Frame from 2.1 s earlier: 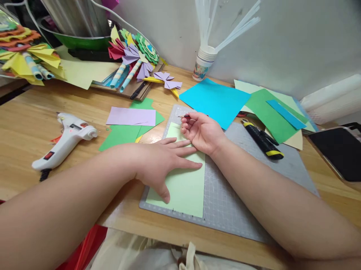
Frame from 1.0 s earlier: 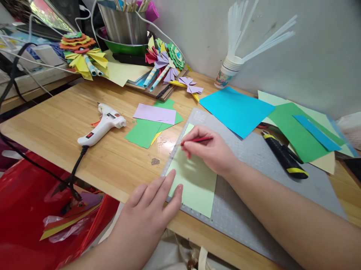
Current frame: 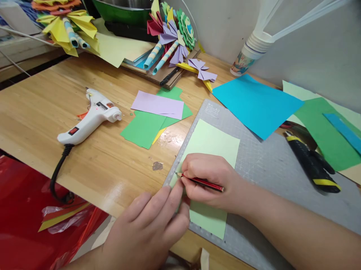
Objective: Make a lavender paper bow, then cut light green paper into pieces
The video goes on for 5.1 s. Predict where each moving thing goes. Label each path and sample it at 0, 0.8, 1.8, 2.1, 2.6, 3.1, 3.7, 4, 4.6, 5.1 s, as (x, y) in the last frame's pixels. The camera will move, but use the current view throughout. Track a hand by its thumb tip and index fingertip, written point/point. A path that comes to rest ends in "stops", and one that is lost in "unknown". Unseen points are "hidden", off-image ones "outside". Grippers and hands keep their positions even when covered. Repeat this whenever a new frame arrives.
light green paper sheet: (208, 169) (208, 169) (199, 174) (205, 175) (294, 167) outside (296, 206) (285, 188) (273, 183) (301, 190)
short red pencil: (201, 181) (201, 182) (238, 131) (248, 137) outside outside outside (355, 200) stops
left hand: (170, 217)/(184, 204) (170, 217)/(185, 204) (157, 227)/(179, 215) (153, 236)/(178, 219) (238, 188)/(202, 138) (329, 178)/(309, 172) (250, 201)/(254, 202) (264, 180)/(247, 180) (250, 171)/(241, 167) (246, 170)/(239, 166)
right hand: (190, 183)/(206, 189) (191, 184)/(203, 191) (222, 130)/(228, 129) (229, 144)/(240, 140) outside (360, 200)/outside outside/(348, 193) (339, 211)/(323, 212) (310, 193)/(311, 197) (270, 220)/(248, 191)

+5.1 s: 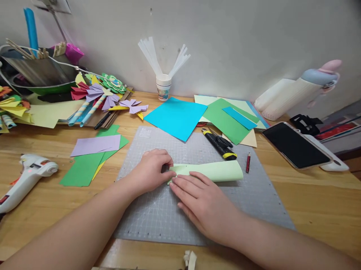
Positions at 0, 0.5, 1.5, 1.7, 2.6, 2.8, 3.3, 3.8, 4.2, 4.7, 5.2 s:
left hand: (174, 172)/(170, 171) (173, 166)/(170, 169) (164, 158)/(166, 159) (164, 158)/(166, 159) (169, 159)/(168, 162) (171, 164)/(169, 161) (171, 164)/(169, 161) (171, 164)/(169, 161) (171, 168)/(169, 160) (159, 178)/(170, 177) (152, 194)/(171, 180)

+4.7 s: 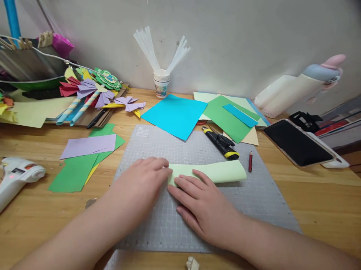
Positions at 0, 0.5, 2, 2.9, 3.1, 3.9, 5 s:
light green paper sheet: (208, 173) (207, 173) (203, 175) (192, 173) (196, 170) (184, 184) (186, 166)
left hand: (158, 181)/(170, 179) (151, 198)/(171, 181) (152, 189)/(172, 180) (183, 186)/(188, 172) (182, 182)/(188, 166) (183, 174)/(179, 180) (172, 157)/(163, 163)
right hand: (179, 207)/(168, 190) (178, 207)/(167, 189) (253, 194)/(241, 189) (217, 175)/(205, 163) (216, 173)/(205, 164) (188, 173)/(187, 176) (252, 159)/(243, 157)

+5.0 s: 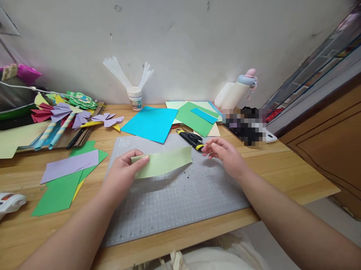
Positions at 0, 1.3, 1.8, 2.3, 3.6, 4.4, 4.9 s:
light green paper sheet: (162, 163) (172, 174) (186, 151) (183, 160) (167, 173) (168, 164) (171, 159)
left hand: (150, 157)/(144, 165) (151, 172)/(151, 177) (141, 165)/(141, 168) (162, 171)/(150, 143) (164, 173)/(152, 180) (161, 187)/(159, 191) (154, 161)/(153, 161)
right hand: (209, 147)/(205, 148) (184, 164)/(186, 168) (208, 143)/(211, 145) (197, 150)/(200, 153) (187, 152)/(188, 154) (205, 146)/(200, 146) (193, 146)/(188, 148)

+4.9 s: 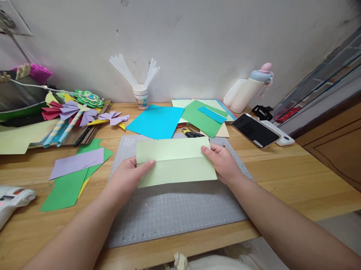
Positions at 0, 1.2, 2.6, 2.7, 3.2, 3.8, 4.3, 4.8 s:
light green paper sheet: (176, 160) (179, 166) (188, 209) (185, 211) (179, 207) (196, 186) (186, 188) (165, 168)
left hand: (158, 162)/(158, 161) (145, 158)/(147, 163) (166, 183)/(164, 188) (167, 191)/(166, 196) (161, 192)/(163, 196) (152, 175)/(147, 180) (165, 173)/(158, 180) (145, 153)/(140, 161)
right hand: (200, 148)/(195, 150) (202, 161)/(202, 159) (173, 194)/(178, 195) (171, 198)/(176, 198) (171, 195)/(172, 195) (189, 177)/(194, 177) (174, 177)/(175, 176) (192, 162)/(196, 163)

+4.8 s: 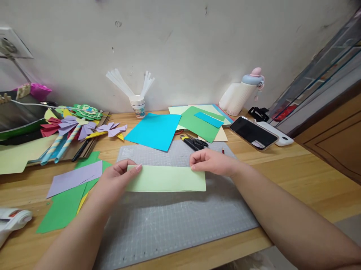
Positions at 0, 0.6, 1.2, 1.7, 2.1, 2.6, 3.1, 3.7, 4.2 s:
light green paper sheet: (165, 179) (158, 174) (185, 203) (175, 195) (155, 170) (161, 180) (171, 197) (166, 194) (188, 164)
left hand: (144, 165)/(138, 173) (143, 164)/(138, 172) (164, 182)/(160, 189) (156, 174)/(152, 183) (132, 159)/(130, 164) (140, 166)/(139, 171) (162, 186)/(168, 185) (153, 185)/(153, 189) (150, 183)/(149, 186)
right hand: (191, 171)/(195, 172) (193, 152)/(196, 155) (172, 185)/(172, 185) (178, 183)/(180, 183) (194, 166)/(196, 165) (179, 176)/(173, 165) (175, 193)/(176, 195) (177, 172)/(179, 175) (201, 148)/(205, 149)

